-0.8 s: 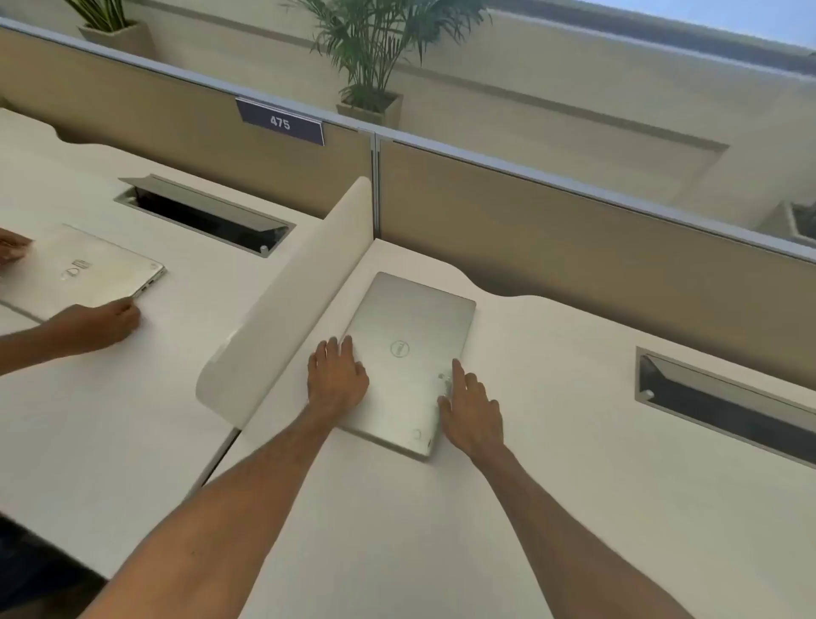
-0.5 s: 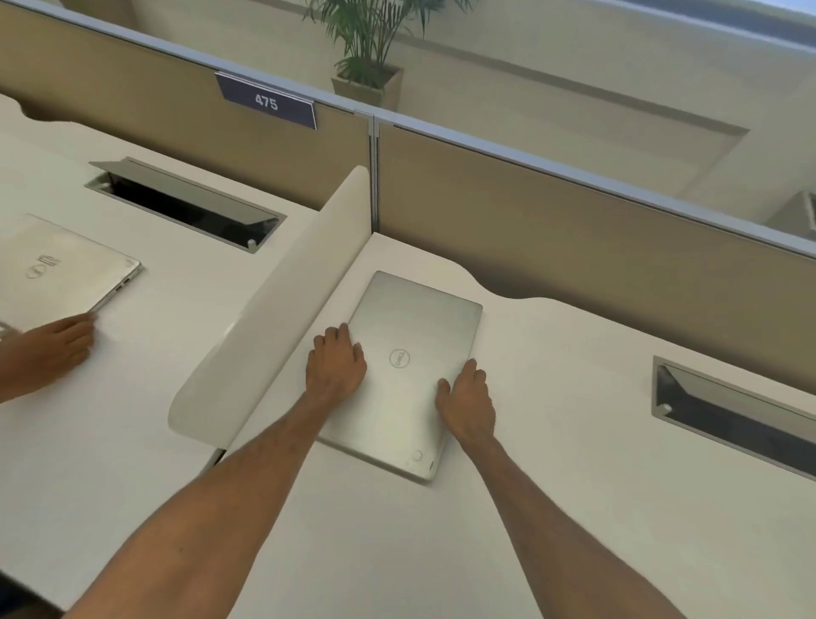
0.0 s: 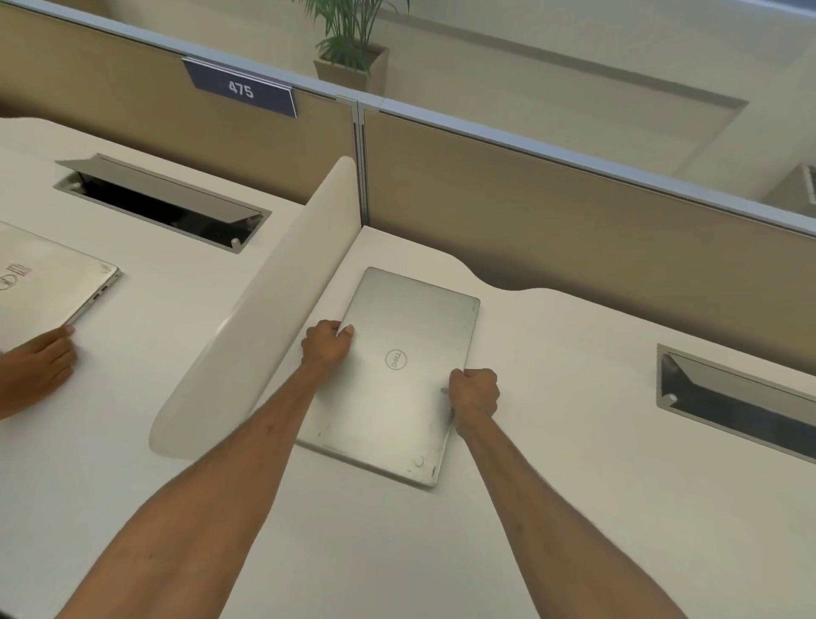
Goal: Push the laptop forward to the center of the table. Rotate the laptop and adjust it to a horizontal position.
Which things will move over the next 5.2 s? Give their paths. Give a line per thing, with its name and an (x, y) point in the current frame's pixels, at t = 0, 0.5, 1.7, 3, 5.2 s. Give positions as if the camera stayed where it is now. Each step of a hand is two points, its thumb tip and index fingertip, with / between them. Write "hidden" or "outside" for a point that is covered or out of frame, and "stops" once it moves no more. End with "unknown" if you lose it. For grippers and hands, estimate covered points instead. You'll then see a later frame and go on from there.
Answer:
silver Dell laptop: (395, 361) (403, 384) (668, 589) outside outside
left hand: (348, 326)/(337, 327) (346, 359)/(345, 356) (594, 542)/(581, 525) outside/(668, 597) (787, 537)/(767, 508)
right hand: (459, 385)/(456, 388) (471, 409)/(464, 409) outside outside outside

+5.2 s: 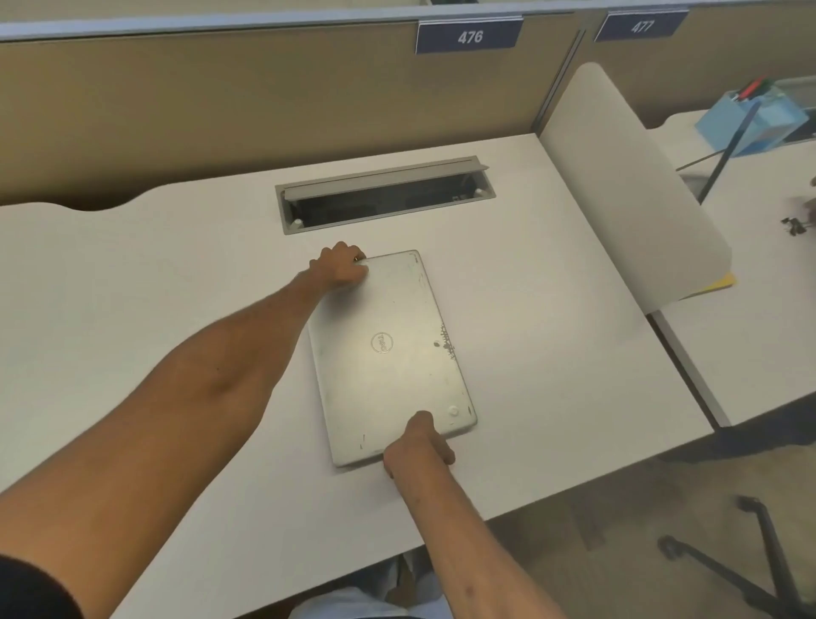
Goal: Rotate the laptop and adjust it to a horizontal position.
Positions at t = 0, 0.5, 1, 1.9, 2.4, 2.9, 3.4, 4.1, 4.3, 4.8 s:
silver Dell laptop: (381, 343) (370, 346) (374, 346) (388, 352) (389, 354) (399, 355) stops
left hand: (361, 270)/(360, 260) (324, 274)/(307, 272) (283, 320)/(266, 328) (308, 369)/(286, 369) (281, 368)/(301, 355) (294, 376)/(306, 362) (297, 378)/(310, 363) (303, 374)/(317, 365) (307, 370)/(320, 366) (314, 377)/(327, 374)
right hand: (397, 446)/(404, 433) (435, 407)/(443, 415) (449, 347)/(459, 358) (462, 320)/(478, 325) (487, 339)/(481, 333) (499, 341)/(485, 328) stops

